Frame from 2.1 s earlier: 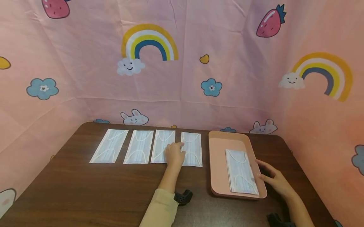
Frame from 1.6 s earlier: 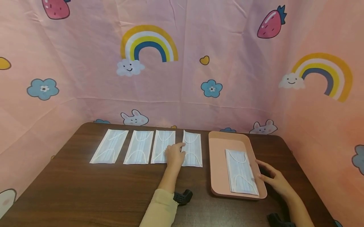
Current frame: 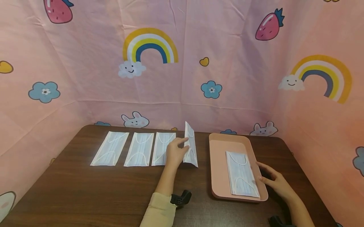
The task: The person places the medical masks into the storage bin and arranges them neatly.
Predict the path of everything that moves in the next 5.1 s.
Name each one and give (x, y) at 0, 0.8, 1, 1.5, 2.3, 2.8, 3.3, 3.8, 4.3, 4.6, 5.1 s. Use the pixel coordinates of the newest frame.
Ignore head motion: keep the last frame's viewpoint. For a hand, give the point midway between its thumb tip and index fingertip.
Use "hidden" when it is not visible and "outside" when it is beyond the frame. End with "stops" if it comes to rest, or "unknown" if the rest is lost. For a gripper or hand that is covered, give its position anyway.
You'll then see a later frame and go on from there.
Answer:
light blue medical mask: (191, 144) (210, 143) (216, 146) (227, 153) (245, 169) (243, 170) (242, 172) stops
left hand: (183, 142) (199, 140) (205, 143) (218, 151) (236, 163) (233, 165) (230, 168) (229, 171) (227, 173) (229, 172) (232, 169)

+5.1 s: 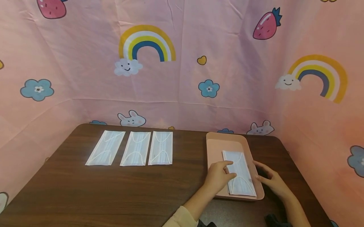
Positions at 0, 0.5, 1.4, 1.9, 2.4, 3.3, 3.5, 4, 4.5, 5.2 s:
left hand: (229, 168) (221, 165) (182, 166) (146, 163) (116, 157) (89, 148) (87, 147) (89, 144) (91, 145) (92, 147)

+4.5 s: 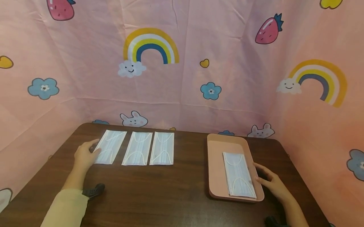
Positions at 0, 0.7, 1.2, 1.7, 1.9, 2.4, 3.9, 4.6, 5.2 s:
light blue medical mask: (109, 147) (109, 148) (109, 147) (106, 146) (107, 144) (119, 141) (170, 143) (198, 149) (217, 155)
left hand: (94, 144) (94, 147) (92, 146) (90, 146) (91, 145) (104, 142) (156, 144) (184, 149) (203, 154)

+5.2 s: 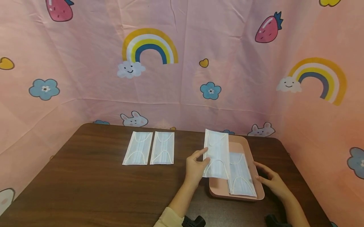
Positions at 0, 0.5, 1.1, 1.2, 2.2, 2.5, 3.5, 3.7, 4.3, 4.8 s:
light blue medical mask: (216, 154) (233, 161) (238, 166) (239, 167) (242, 173) stops
left hand: (203, 153) (218, 159) (225, 163) (226, 164) (231, 171) (229, 172) (229, 176) (229, 175) (230, 172) (227, 171)

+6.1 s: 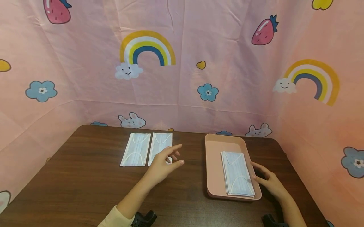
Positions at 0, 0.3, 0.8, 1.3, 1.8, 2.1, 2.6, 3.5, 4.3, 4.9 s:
left hand: (178, 153) (164, 152) (143, 149) (130, 144) (125, 144) (122, 144) (123, 143) (124, 147) (120, 145) (119, 144)

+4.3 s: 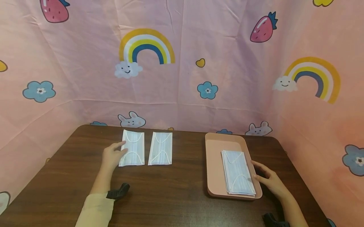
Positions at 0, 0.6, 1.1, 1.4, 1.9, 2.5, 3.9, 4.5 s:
light blue medical mask: (133, 148) (131, 148) (134, 145) (136, 144) (143, 142) (160, 140) (206, 158) (221, 161)
left hand: (120, 145) (119, 143) (121, 141) (125, 139) (134, 136) (152, 135) (198, 150) (212, 154)

